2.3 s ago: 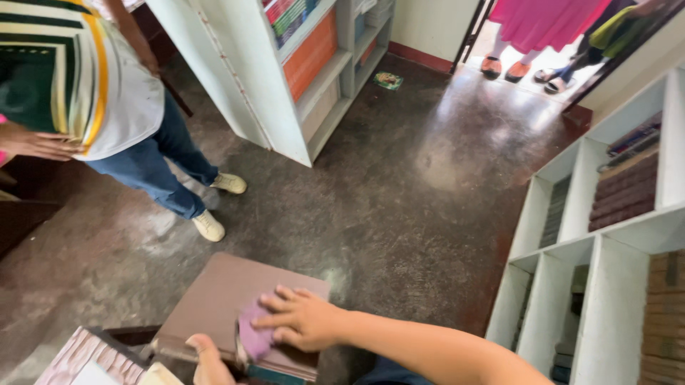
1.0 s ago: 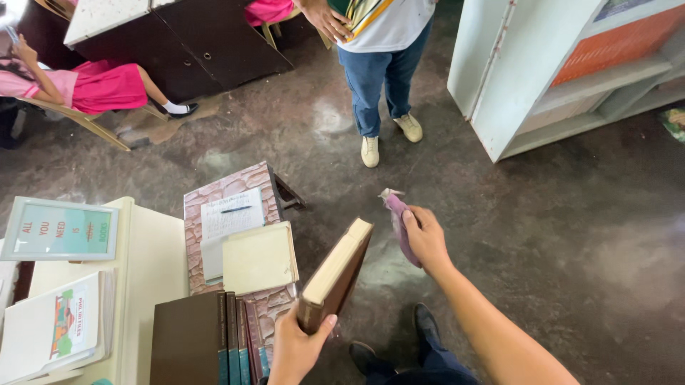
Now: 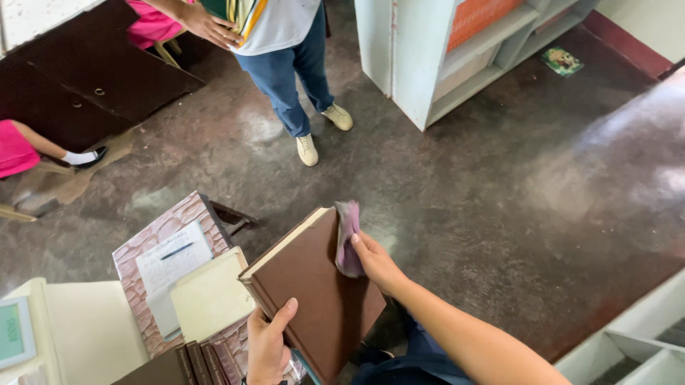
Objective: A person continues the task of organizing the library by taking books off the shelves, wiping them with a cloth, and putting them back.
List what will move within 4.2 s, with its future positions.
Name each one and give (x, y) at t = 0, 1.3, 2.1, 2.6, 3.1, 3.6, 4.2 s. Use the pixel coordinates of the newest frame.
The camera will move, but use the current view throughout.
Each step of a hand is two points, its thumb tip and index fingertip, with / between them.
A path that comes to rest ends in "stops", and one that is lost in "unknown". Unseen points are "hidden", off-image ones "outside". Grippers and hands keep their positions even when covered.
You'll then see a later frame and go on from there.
brown encyclopedia volume with teal spine band: (316, 294) (330, 241) (367, 242) (388, 242) (414, 261) (429, 274) (421, 273)
purple cleaning cloth: (348, 240) (391, 257) (396, 291) (399, 293) (416, 313) (428, 325) (418, 326)
left hand: (295, 308)/(292, 298) (314, 260)/(315, 262) (335, 261)/(336, 255) (360, 258)/(359, 253) (399, 260)/(397, 268) (415, 271)/(413, 279) (409, 268)/(408, 281)
right hand: (354, 241)/(344, 232) (397, 257)/(389, 247) (405, 250)/(398, 257) (457, 270)/(445, 270) (429, 308)/(416, 277) (450, 308)/(445, 301) (434, 302)/(436, 301)

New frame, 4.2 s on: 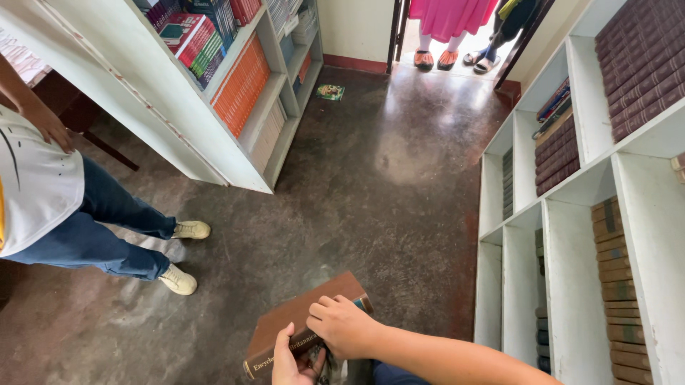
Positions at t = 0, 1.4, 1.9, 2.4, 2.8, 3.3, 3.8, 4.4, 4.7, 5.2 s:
brown encyclopedia volume with teal spine band: (303, 323) (277, 329) (278, 330) (289, 336) (281, 342) (296, 303) (278, 292) (276, 335) (263, 318) (249, 364)
purple cleaning cloth: (332, 368) hidden hidden (317, 372) (311, 377) outside outside outside outside outside
right hand: (325, 339)/(325, 337) (296, 345)/(294, 317) (285, 350)/(292, 328) (296, 354)/(303, 335) (293, 357)/(292, 330) (306, 297)/(310, 278) (286, 328)/(295, 310) (281, 311)/(287, 293) (267, 357)/(268, 335) (256, 377)/(256, 354)

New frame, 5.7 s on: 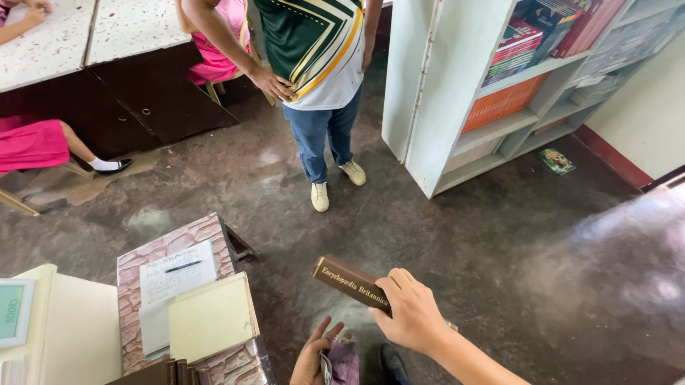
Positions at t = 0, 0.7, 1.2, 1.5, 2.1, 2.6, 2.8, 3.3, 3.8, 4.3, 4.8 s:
brown encyclopedia volume with teal spine band: (375, 294) (335, 292) (320, 296) (295, 329) outside outside outside outside outside outside outside
purple cleaning cloth: (341, 359) (327, 343) (319, 352) outside outside outside outside outside outside outside outside
left hand: (335, 351)/(333, 324) (334, 321)/(328, 318) (323, 332)/(310, 319) (311, 367)/(297, 354) outside outside outside outside outside outside outside
right hand: (373, 315)/(381, 298) (397, 270)/(381, 249) (376, 270)/(361, 250) (335, 297)/(317, 252) (242, 371)/(211, 360) (235, 377)/outside (240, 376)/outside outside outside outside outside

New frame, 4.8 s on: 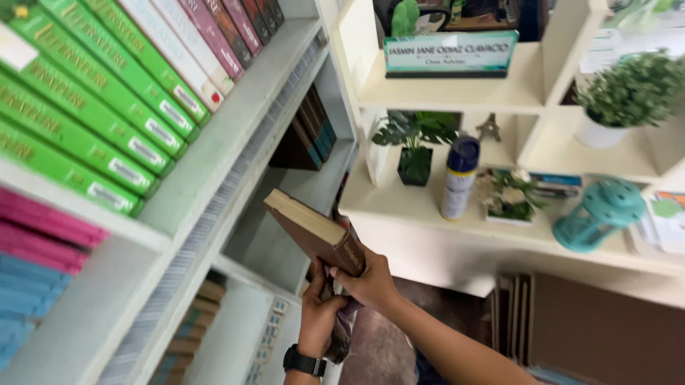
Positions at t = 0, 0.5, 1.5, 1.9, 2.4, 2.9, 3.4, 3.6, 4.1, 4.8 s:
brown encyclopedia volume with teal spine band: (319, 237) (302, 197) (299, 168) stops
purple cleaning cloth: (342, 329) (318, 242) (296, 206) (297, 206) (376, 287) (402, 330) outside outside outside outside
brown encyclopedia volume with teal spine band: (608, 332) (608, 332) (608, 332) (608, 332) (608, 332) (608, 332) (608, 332) (608, 332) (608, 332) (591, 338)
left hand: (344, 304)/(318, 261) (316, 222)/(295, 201) (299, 184)/(301, 186) (295, 192)/(287, 190) (369, 281)/(369, 254) (382, 335)/(386, 333) outside outside outside (536, 359)/(513, 357)
right hand: (334, 276)/(339, 253) (302, 202)/(303, 182) (294, 175)/(300, 169) (310, 178)/(312, 175) (367, 268)/(370, 270) (422, 339)/(427, 323) outside outside outside outside

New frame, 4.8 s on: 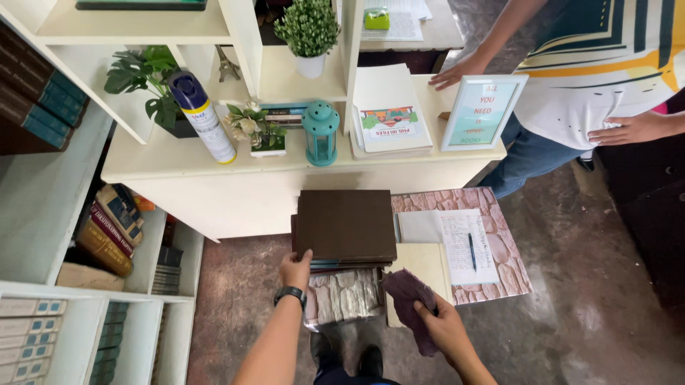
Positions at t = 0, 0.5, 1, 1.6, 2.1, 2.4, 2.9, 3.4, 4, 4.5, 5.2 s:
purple cleaning cloth: (412, 305) (381, 288) (398, 292) (439, 312) (451, 316) (456, 320) (436, 279) (313, 274) (399, 274) (325, 257) (288, 240)
brown encyclopedia volume with teal spine band: (345, 226) (347, 227) (342, 244) (341, 245) (330, 256) (328, 260) (330, 264) (329, 261) (327, 257) (325, 263) (321, 264)
left hand: (311, 255)/(299, 260) (317, 265)/(307, 277) (322, 286)/(326, 289) (341, 275)/(336, 276) (320, 281)/(320, 285) (323, 283)/(316, 280) (278, 301)/(308, 286) (273, 298)/(307, 281) (274, 285)/(311, 278) (273, 299)/(309, 280) (271, 296)/(311, 280)
right hand: (417, 311)/(412, 301) (389, 295)/(385, 288) (405, 297)/(400, 293) (448, 317)/(442, 312) (460, 321)/(455, 317) (458, 314)/(453, 313) (442, 282)/(437, 270) (305, 304)/(299, 296) (400, 270)/(397, 275) (292, 271)/(288, 267) (271, 270)/(264, 260)

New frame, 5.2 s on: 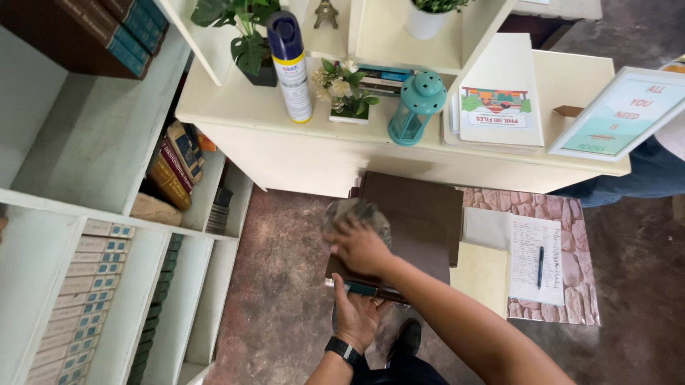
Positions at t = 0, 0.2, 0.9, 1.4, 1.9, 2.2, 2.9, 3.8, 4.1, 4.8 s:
purple cleaning cloth: (355, 222) (422, 219) (408, 222) (432, 276) (427, 236) (432, 224) (440, 218) (419, 244) (428, 219) (441, 262)
brown encyclopedia volume with teal spine band: (387, 257) (390, 257) (386, 256) (394, 255) (391, 232) (404, 219) (402, 217) (410, 241) (411, 252) (410, 259)
left hand: (334, 281)/(374, 271) (342, 277)/(373, 273) (336, 280)/(370, 272) (334, 273)/(373, 264) (400, 265)/(396, 247) (415, 244)/(404, 212) (414, 238)/(399, 214) (401, 255)/(397, 238) (406, 273)/(400, 252) (420, 246)/(391, 245)
right hand: (335, 252)/(327, 237) (393, 231)/(390, 216) (377, 232)/(376, 216) (403, 310)/(394, 273) (433, 266)/(425, 237) (431, 253)/(434, 229) (432, 248)/(437, 217) (409, 264)/(405, 239) (410, 218)/(410, 199) (424, 273)/(421, 250)

